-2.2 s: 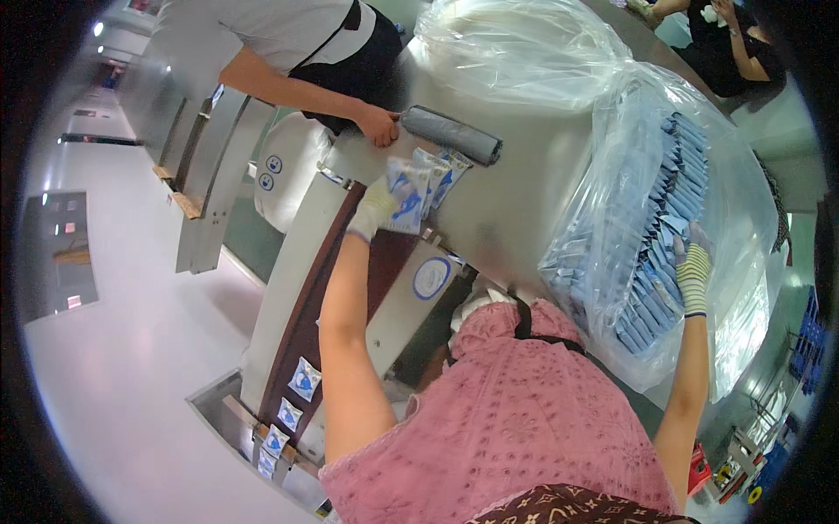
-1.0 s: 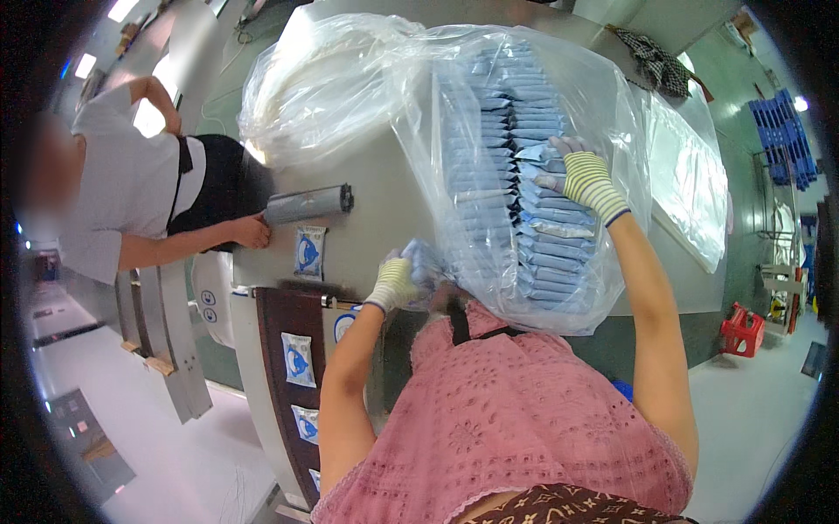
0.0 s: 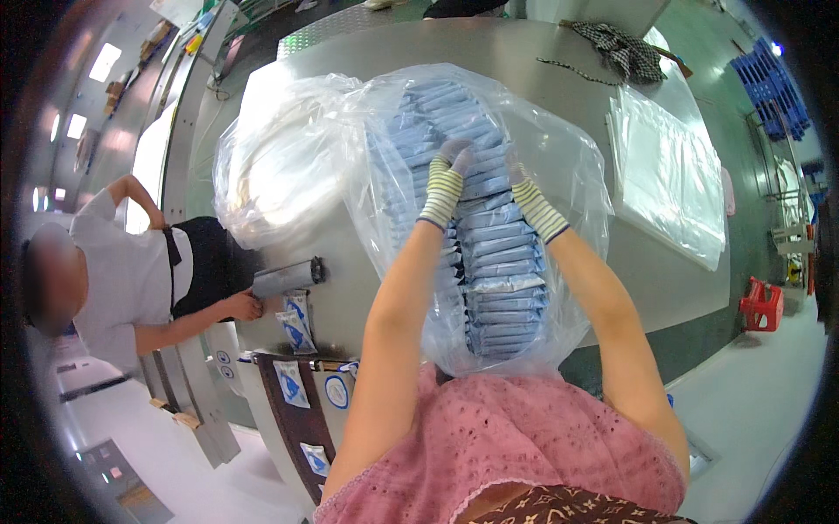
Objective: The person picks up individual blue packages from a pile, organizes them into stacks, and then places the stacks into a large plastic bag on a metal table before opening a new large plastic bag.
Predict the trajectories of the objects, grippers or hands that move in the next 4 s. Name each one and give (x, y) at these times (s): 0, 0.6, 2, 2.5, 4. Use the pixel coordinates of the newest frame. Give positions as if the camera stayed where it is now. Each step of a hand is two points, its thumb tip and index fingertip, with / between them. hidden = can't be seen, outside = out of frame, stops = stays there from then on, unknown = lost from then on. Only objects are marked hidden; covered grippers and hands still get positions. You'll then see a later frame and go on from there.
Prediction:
stack of blue packets: (296, 324) (296, 324) (385, 337) (416, 175) hidden
left hand: (467, 151)/(470, 143) (412, 279)/(406, 260) (398, 344)/(380, 319) (403, 225)/(385, 169) (381, 297)/(367, 275)
right hand: (501, 155)/(521, 137) (482, 160)/(490, 130) (510, 152)/(519, 142) (472, 175)/(476, 139) (479, 118)/(482, 104)

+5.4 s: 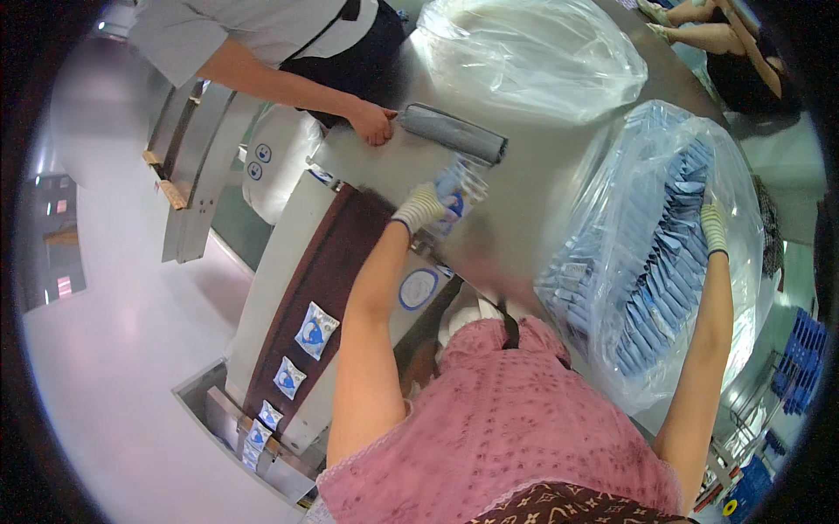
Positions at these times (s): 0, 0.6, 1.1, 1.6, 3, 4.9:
large clear plastic bag of blue packets: (649, 252) (649, 252) (649, 252) (655, 246) (662, 237) (670, 238)
stack of blue packets: (454, 194) (549, 258) (731, 243) (707, 194) (697, 149) hidden
stack of blue packets: hidden hidden hidden (577, 191) (577, 191) (515, 218)
left hand: (452, 217)/(434, 195) (518, 275)/(526, 240) (704, 202)/(695, 202) (679, 204)/(678, 150) (677, 118)/(671, 90) (505, 236)/(495, 214)
right hand: (703, 197)/(710, 197) (696, 182)/(705, 171) (690, 190)/(698, 169) (708, 167)/(713, 143) (708, 150)/(701, 134) (653, 301)/(669, 276)

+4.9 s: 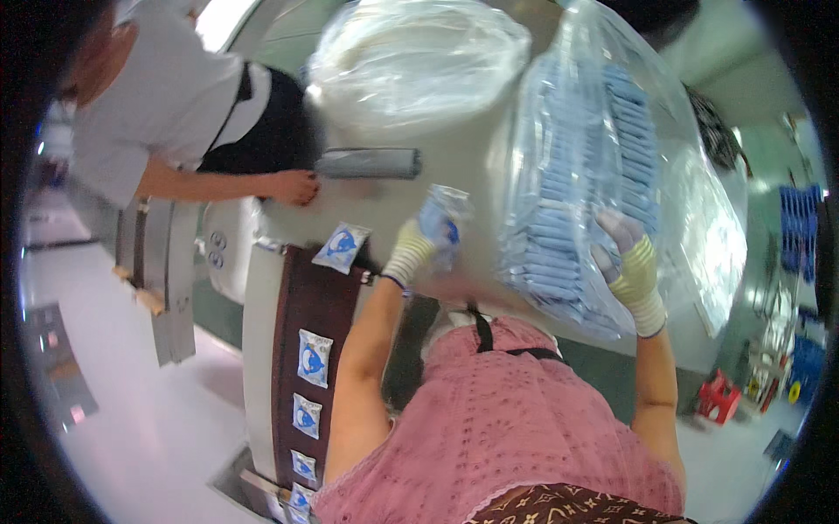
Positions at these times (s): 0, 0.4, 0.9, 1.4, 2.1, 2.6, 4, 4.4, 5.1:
large clear plastic bag of blue packets: (593, 177) (617, 193) (625, 206) (612, 210) (595, 194) stops
stack of blue packets: (443, 223) (490, 235) (690, 268) (601, 293) (553, 289) (565, 295) stops
stack of blue packets: (341, 246) (341, 246) (341, 246) (341, 246) (341, 246) (341, 246) (468, 208) (567, 155) (578, 238)
left hand: (448, 242)/(433, 226) (476, 252)/(460, 224) (642, 262)/(633, 218) (549, 287)/(559, 258) (516, 244)/(502, 215) (317, 307)/(294, 294) (480, 227)/(457, 207) (547, 215)/(541, 163) (570, 203)/(561, 182)
right hand: (602, 245)/(607, 214) (563, 305)/(610, 245) (533, 348)/(524, 331) (564, 320)/(584, 259) (545, 313)/(536, 259) (555, 320)/(560, 247) (550, 317)/(559, 251) (547, 314)/(554, 257) (552, 266)/(571, 199)

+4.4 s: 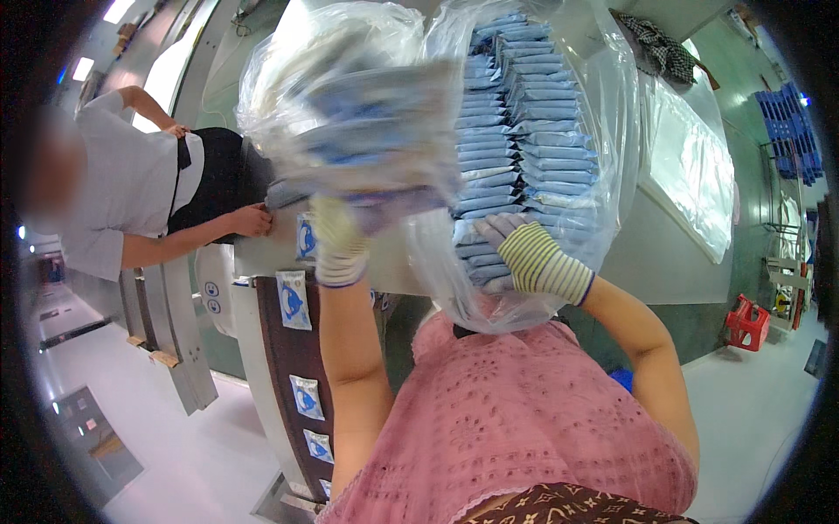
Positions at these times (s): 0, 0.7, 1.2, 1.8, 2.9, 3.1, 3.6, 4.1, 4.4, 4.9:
large clear plastic bag of blue packets: (524, 157) (524, 157) (524, 149) (505, 149) stops
stack of blue packets: (367, 131) (485, 198) (484, 203) hidden hidden hidden hidden hidden hidden hidden
stack of blue packets: hidden (303, 246) (303, 246) (304, 257) (410, 273) (358, 253) (314, 231) (408, 230) (311, 193) (466, 137)
left hand: (409, 190)/(388, 143) (471, 166)/(462, 148) (435, 156)/(424, 154) (290, 280)/(282, 275) (413, 290)/(400, 262) (359, 272)/(353, 259) (317, 259)/(301, 234) (398, 252)/(385, 227) (333, 216)/(336, 192) (464, 167)/(464, 107)
right hand: (494, 284)/(484, 225) (484, 234)/(486, 161) (494, 227)/(485, 161) (518, 219)/(509, 179) (516, 220)/(511, 175) (521, 223)/(515, 177) (517, 228)/(511, 178) (501, 239)/(496, 172) (487, 240)/(485, 172) (511, 212)/(506, 164)

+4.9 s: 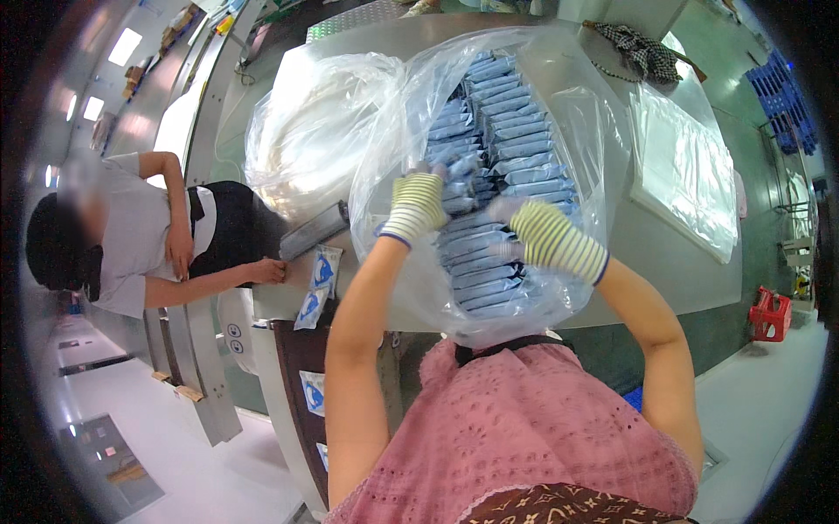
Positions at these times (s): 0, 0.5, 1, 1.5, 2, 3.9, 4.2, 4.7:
large clear plastic bag of blue packets: (492, 183) (492, 183) (492, 183) (492, 183) (492, 183) (510, 196) (511, 182) (508, 190)
stack of blue packets: (321, 278) (321, 278) (321, 278) (316, 300) (360, 257) (429, 158) (456, 141) hidden
left hand: (454, 210)/(448, 153) (445, 173)/(438, 163) (369, 298)/(357, 285) (321, 300)/(316, 302) (361, 279)/(350, 265) (403, 158)/(383, 137) (363, 114)/(347, 88) (297, 348)/(286, 342)
right hand: (496, 250)/(490, 205) (474, 221)/(461, 159) (369, 340)/(341, 295) (359, 315)/(363, 306) (361, 263)/(365, 236) (440, 183)/(429, 134) (460, 161)/(455, 118) (408, 343)/(394, 324)

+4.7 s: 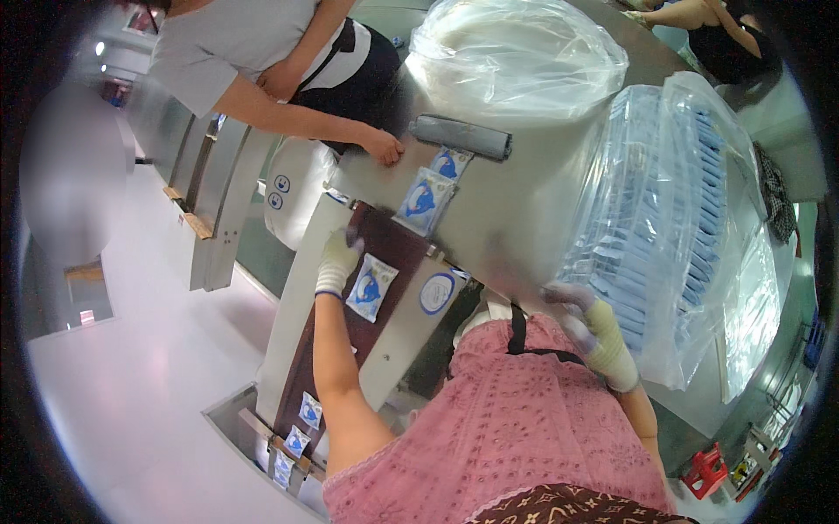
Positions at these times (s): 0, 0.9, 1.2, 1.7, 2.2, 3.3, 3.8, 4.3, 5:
large clear plastic bag of blue packets: (655, 229) (655, 229) (655, 229) (649, 221) (631, 222) (665, 230) stops
stack of blue packets: (426, 199) (518, 214) (537, 288) (770, 330) (643, 111) hidden hidden hidden hidden
stack of blue packets: hidden hidden hidden hidden hidden (432, 199) (462, 212) (482, 205) (633, 192)
left hand: (365, 243)/(353, 230) (479, 195)/(476, 187) (494, 181)/(486, 178) (714, 240)/(754, 190) (632, 54)/(627, 41) (387, 266)/(366, 249) (458, 226)/(455, 213) (416, 251)/(403, 234) (634, 255)/(653, 202)
right hand: (566, 327)/(556, 298) (509, 232)/(505, 220) (518, 324)/(514, 268) (731, 287)/(743, 238) (652, 142)/(656, 110) (539, 316)/(527, 290) (457, 214)/(467, 215) (473, 205)/(485, 192) (717, 310)/(733, 255)

